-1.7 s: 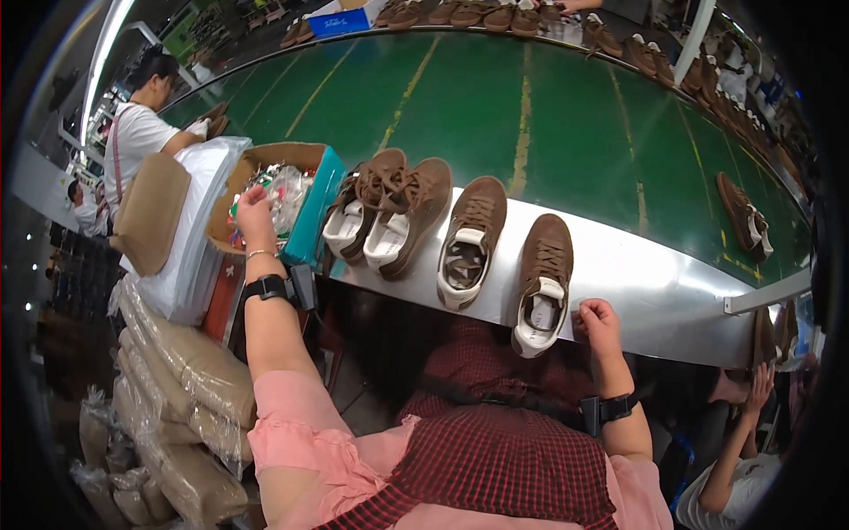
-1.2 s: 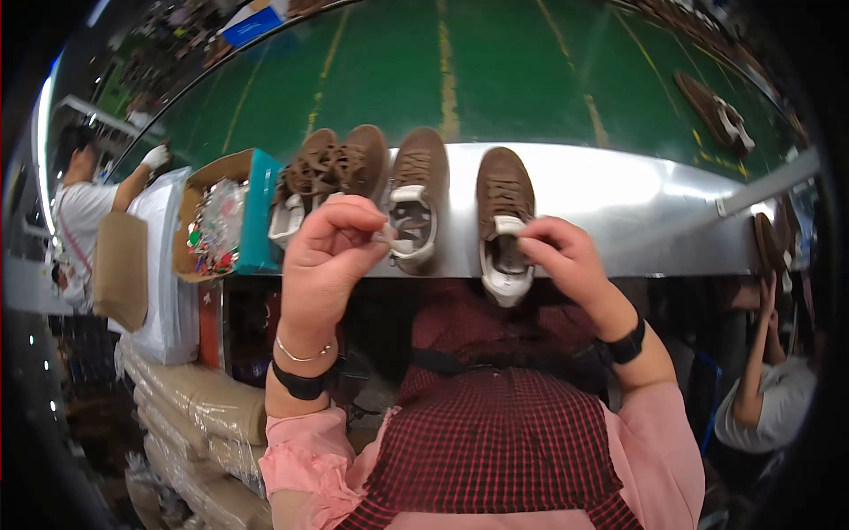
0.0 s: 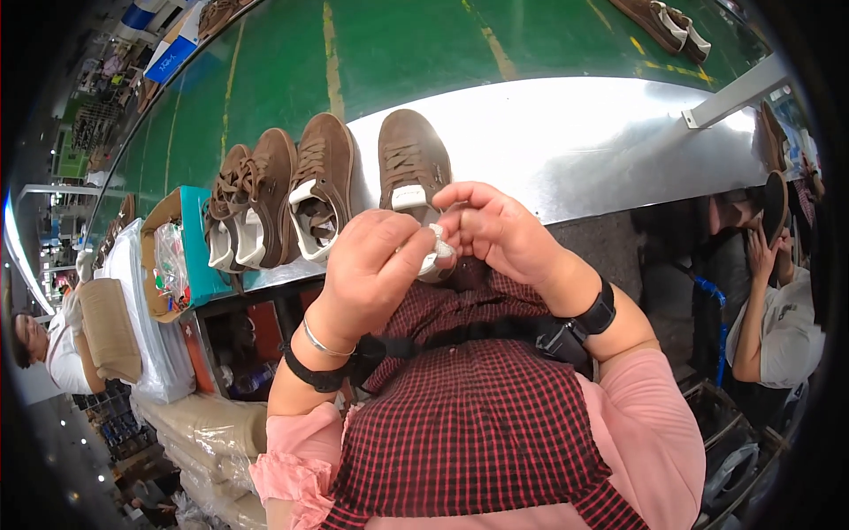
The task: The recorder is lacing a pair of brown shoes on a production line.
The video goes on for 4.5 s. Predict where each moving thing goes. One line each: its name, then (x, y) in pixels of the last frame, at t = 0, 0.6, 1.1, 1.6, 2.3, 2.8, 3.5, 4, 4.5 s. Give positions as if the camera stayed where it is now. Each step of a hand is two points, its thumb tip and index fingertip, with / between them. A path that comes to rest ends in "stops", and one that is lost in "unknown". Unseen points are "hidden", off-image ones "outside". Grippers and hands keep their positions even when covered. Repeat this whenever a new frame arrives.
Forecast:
small white-wrapped metal charm with clasp: (439, 244) (446, 258) (434, 258) (446, 286) (451, 263) (452, 164) (434, 176) (437, 182) (440, 188)
left hand: (419, 247)/(426, 234) (431, 263)/(433, 246) (428, 271)/(423, 262) (428, 286)/(430, 276) (429, 274)/(438, 263) (396, 190)/(396, 181) (409, 183)/(410, 179) (408, 185)/(409, 177) (413, 196)/(415, 186)
right hand: (458, 219)/(438, 195) (458, 259)/(458, 240) (448, 272)/(443, 263) (452, 269)/(443, 258) (454, 268)/(467, 256) (459, 172)/(467, 164) (444, 176)/(445, 167) (436, 178)/(432, 169) (438, 205)/(447, 195)

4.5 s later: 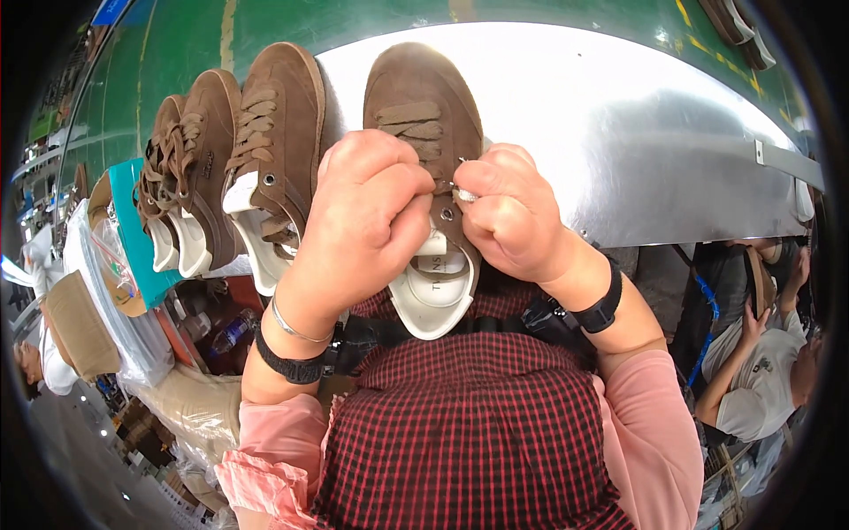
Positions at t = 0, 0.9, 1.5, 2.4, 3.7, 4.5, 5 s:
small white-wrapped metal charm with clasp: (463, 191) (455, 191) (458, 170) hidden (460, 169) (465, 170) (459, 166)
left hand: (417, 200)/(423, 190) (434, 220)/(425, 195) (392, 220)/(410, 170) (393, 210)/(410, 182) (395, 217)/(404, 188) stops
right hand: (455, 214)/(474, 211) (463, 203)/(468, 189) (479, 178)/(471, 162) (475, 168)/(445, 148) (475, 156)/(470, 158) (472, 174)/(480, 163) (472, 168)/(470, 141)

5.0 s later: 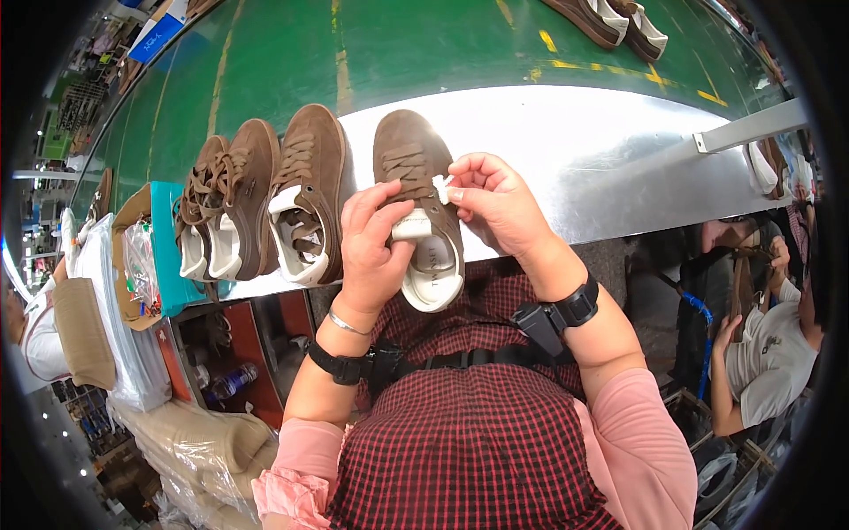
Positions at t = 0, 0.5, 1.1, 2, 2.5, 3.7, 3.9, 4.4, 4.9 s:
left hand: (400, 234)/(409, 205) (400, 233)/(410, 205) (400, 244)/(405, 213) (417, 194)/(416, 187) (416, 193)/(415, 189) (422, 189)/(421, 183) (423, 191)/(420, 184) (425, 189)/(420, 186) (420, 203)/(422, 195)
right hand: (453, 188)/(450, 170) (461, 192)/(456, 172) (447, 204)/(445, 189) (448, 179)/(439, 167) (436, 191)/(429, 184) (451, 196)/(451, 185) (451, 197)/(450, 188) (456, 191)/(452, 183) (437, 183)/(439, 185)

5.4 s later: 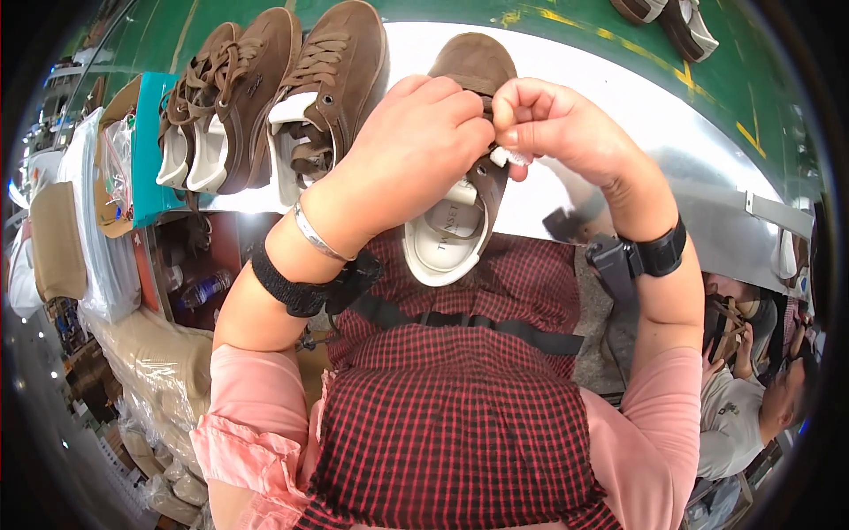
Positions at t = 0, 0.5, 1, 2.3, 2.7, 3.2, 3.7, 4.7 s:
small white-wrapped metal charm with clasp: (503, 155) (496, 139) (501, 140) (499, 138) (498, 141) (495, 145) stops
left hand: (470, 150)/(477, 137) (475, 144)/(484, 132) (475, 146)/(481, 135) (475, 146)/(483, 135) (476, 141)/(483, 134) (466, 137)/(470, 127) (470, 139)/(471, 132) (469, 151)/(464, 150)
right hand: (501, 131)/(498, 121) (499, 136)/(495, 129) (504, 124)/(487, 123) (502, 139)/(502, 133) (500, 136)/(499, 132) (508, 164)/(506, 159) (504, 188)/(506, 176) (496, 154)/(502, 152)

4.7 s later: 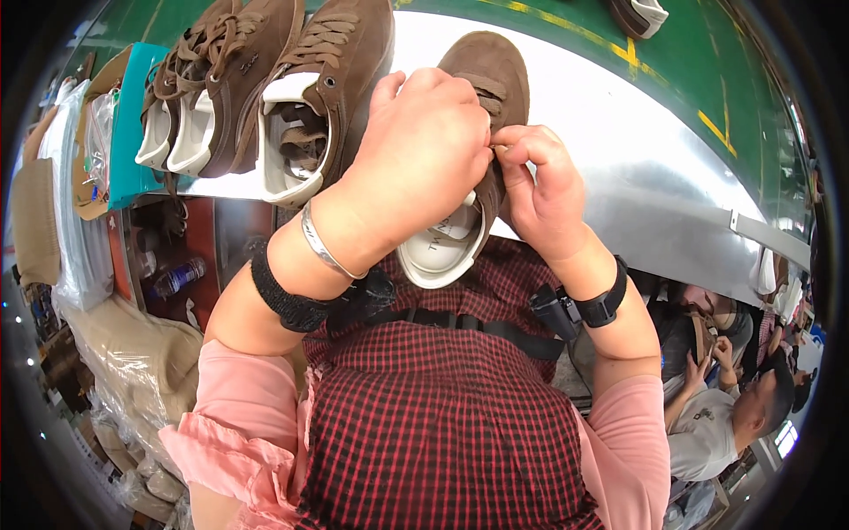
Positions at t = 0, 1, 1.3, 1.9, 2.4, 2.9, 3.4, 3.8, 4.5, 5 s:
brown suede sneaker with white lining: (467, 159) (465, 173) (461, 171) (466, 170) (456, 165) (459, 162) (465, 178) (462, 202) (457, 208) (453, 208)
small white-wrapped metal charm with clasp: (495, 146) (495, 144) (490, 144) (484, 150) (493, 157) (503, 151) (509, 165) (515, 185) (500, 187) (477, 180)
left hand: (471, 148)/(466, 146) (466, 147)/(465, 141) (455, 148)/(460, 139) (466, 149)/(470, 141) (462, 156)/(473, 147) (458, 160)/(461, 140) (453, 215)/(456, 200) (453, 191)/(470, 177) (445, 193)/(459, 184) (445, 194)/(457, 187)
right hand: (498, 153)/(507, 151) (500, 147)/(496, 143) (500, 156)/(499, 150) (503, 154)/(504, 156) (494, 172)/(498, 178) (494, 165)/(505, 173) (527, 169)/(542, 166) (518, 186)/(528, 183) (502, 192)/(505, 182) (486, 181)/(478, 175)

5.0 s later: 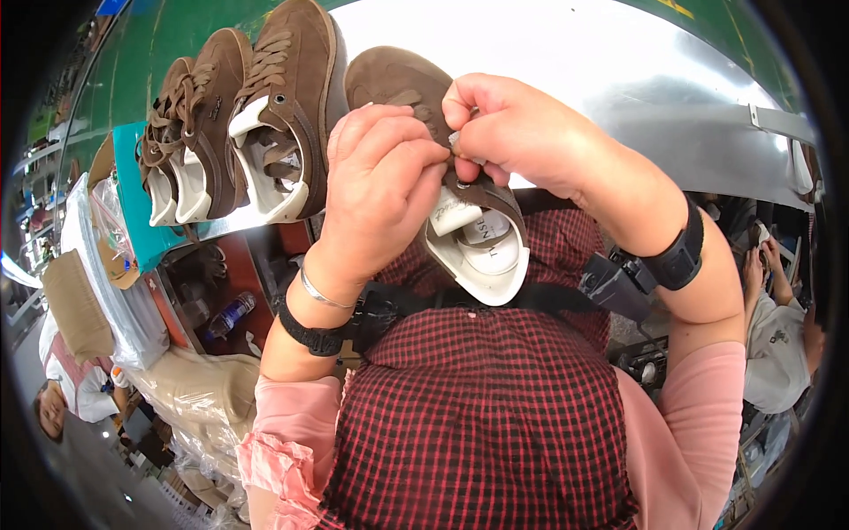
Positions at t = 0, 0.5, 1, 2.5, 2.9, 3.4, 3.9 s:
brown suede sneaker with white lining: (440, 176) (440, 174) (439, 174) (431, 179) (423, 176) stops
small white-wrapped metal charm with clasp: (454, 140) (459, 143) (457, 144) (459, 163) (442, 159) stops
left hand: (431, 164)/(437, 154) (428, 172)/(428, 153) (424, 168)/(432, 156) (426, 179)/(428, 171) (418, 177)/(418, 170) stops
right hand: (464, 138)/(454, 135) (463, 148)/(464, 137) (470, 148)/(465, 138) (468, 165)/(462, 154) (445, 163)/(443, 152) (450, 171)/(449, 153) (448, 166)/(450, 147)

